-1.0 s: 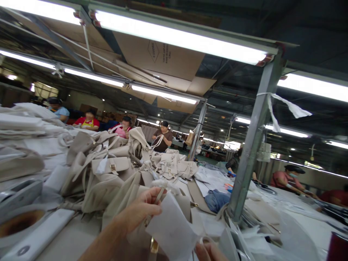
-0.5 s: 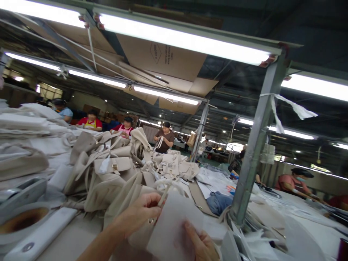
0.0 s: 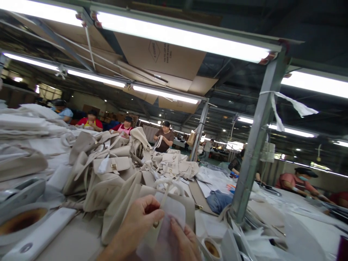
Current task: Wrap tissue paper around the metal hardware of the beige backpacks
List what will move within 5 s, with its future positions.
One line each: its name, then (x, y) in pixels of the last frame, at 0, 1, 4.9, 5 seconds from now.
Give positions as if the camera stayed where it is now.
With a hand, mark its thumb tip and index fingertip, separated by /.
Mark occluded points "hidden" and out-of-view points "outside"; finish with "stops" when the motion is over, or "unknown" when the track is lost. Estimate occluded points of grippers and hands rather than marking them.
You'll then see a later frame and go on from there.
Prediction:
white tissue paper sheet: hidden (162, 218) (165, 204) (166, 202)
left hand: (163, 214)/(160, 216) (158, 212)/(150, 196) (164, 205)/(168, 206) (167, 205)/(166, 208)

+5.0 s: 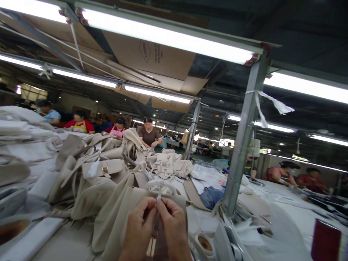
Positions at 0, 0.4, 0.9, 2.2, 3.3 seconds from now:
beige backpack: (159, 228) (160, 237) (157, 238) (155, 235) (152, 233)
white tissue paper sheet: (158, 203) (152, 229) (148, 223) (155, 205) (148, 230)
left hand: (158, 206)/(158, 210) (163, 206)/(159, 204) (158, 202)/(155, 203) (157, 207)/(159, 207) (156, 206)/(153, 213)
right hand: (157, 202)/(154, 205) (159, 202)/(154, 199) (244, 256)/outside (181, 230)/(182, 245) (156, 207)/(154, 215)

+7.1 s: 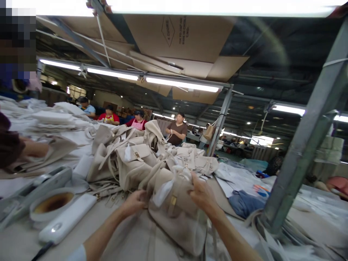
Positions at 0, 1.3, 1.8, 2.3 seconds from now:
beige backpack: (178, 212) outside outside outside
left hand: (150, 206)/(152, 194) (116, 236)/(121, 236) outside/(143, 252) outside/(137, 244)

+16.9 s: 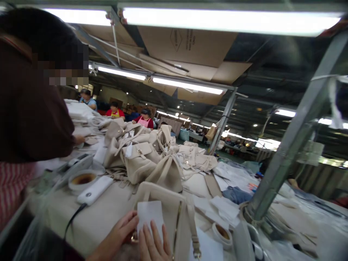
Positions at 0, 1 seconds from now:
white tissue paper sheet: (150, 220) (146, 227)
left hand: (142, 215)/(144, 217) (137, 208)/(136, 211)
right hand: (144, 244)/(138, 231) (147, 227)/(147, 222)

